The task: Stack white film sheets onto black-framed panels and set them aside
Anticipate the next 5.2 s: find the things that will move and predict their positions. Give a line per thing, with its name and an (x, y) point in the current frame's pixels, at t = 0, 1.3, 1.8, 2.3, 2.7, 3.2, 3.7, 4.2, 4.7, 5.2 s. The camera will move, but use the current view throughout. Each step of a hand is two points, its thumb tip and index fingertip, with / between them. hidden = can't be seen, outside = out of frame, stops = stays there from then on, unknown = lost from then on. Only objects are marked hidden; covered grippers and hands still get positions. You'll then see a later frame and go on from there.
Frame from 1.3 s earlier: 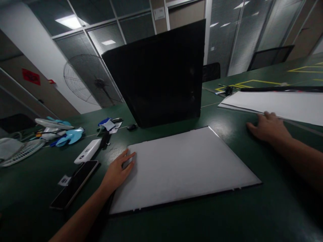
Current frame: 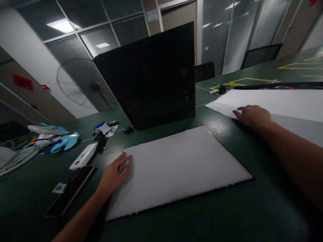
translucent silvery film sheet: (278, 123) hidden (177, 138) (178, 168) (174, 171) stops

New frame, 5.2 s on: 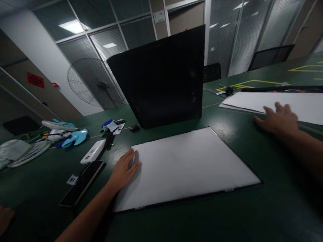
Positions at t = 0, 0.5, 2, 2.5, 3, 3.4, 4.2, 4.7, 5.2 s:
opaque white film sheet: (278, 104) (278, 104) hidden (222, 118) (195, 158) (183, 165) (180, 169) stops
translucent white film sheet: hidden hidden hidden (271, 106) (271, 106) (271, 106) (271, 106) (271, 106) (296, 117)
right hand: (250, 113)/(261, 107) (245, 119)/(253, 115) unknown

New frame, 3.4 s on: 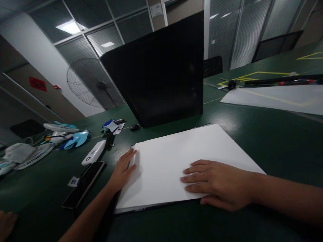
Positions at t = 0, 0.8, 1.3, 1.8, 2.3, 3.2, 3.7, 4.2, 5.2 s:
translucent white film sheet: (278, 97) (278, 97) (278, 97) (309, 111) (303, 115) (242, 108) (211, 139) (182, 168) (181, 167)
right hand: (204, 205)/(185, 194) (240, 117)/(241, 106) (257, 115)/(267, 113) (261, 116)/(262, 115) (253, 121)/(251, 124) (237, 111)/(237, 102) unknown

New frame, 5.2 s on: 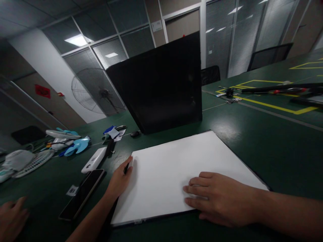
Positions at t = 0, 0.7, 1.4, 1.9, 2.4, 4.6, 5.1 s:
black-framed panel: hidden hidden hidden (183, 182) (184, 177) (212, 193) (214, 190)
translucent white film sheet: (182, 175) (182, 173) (182, 173) (182, 162) (182, 157) (194, 165) (194, 165)
left hand: (131, 166)/(132, 157) (134, 167)/(133, 159) (129, 164)/(132, 158) (129, 165)/(133, 159) (133, 171)/(136, 159) (144, 181)/(148, 163) (147, 182)/(147, 159)
right hand: (200, 217)/(187, 203) (198, 213)/(188, 203) outside/(201, 225) (219, 202)/(209, 192) (218, 181)/(209, 176) unknown

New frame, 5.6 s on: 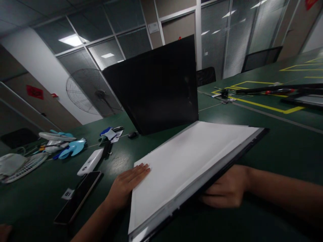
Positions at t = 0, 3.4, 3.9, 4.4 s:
black-framed panel: (207, 184) hidden hidden (173, 195)
left hand: (142, 185)/(149, 170) (125, 164)/(127, 161) (126, 164)/(128, 161) (119, 160)/(126, 160)

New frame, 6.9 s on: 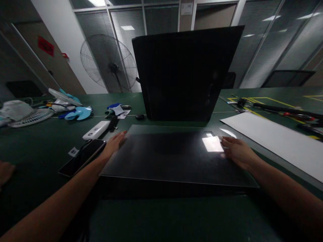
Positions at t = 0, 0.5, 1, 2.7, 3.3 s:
black-framed panel: (177, 168) (177, 168) (177, 168) (179, 163) (183, 165)
clear acrylic plate: (177, 153) (174, 160) (174, 162) (180, 166) (180, 166)
left hand: (124, 131)/(129, 132) (131, 141)/(132, 134) (132, 143)/(132, 135) (140, 152)/(137, 138) (140, 150)/(137, 138)

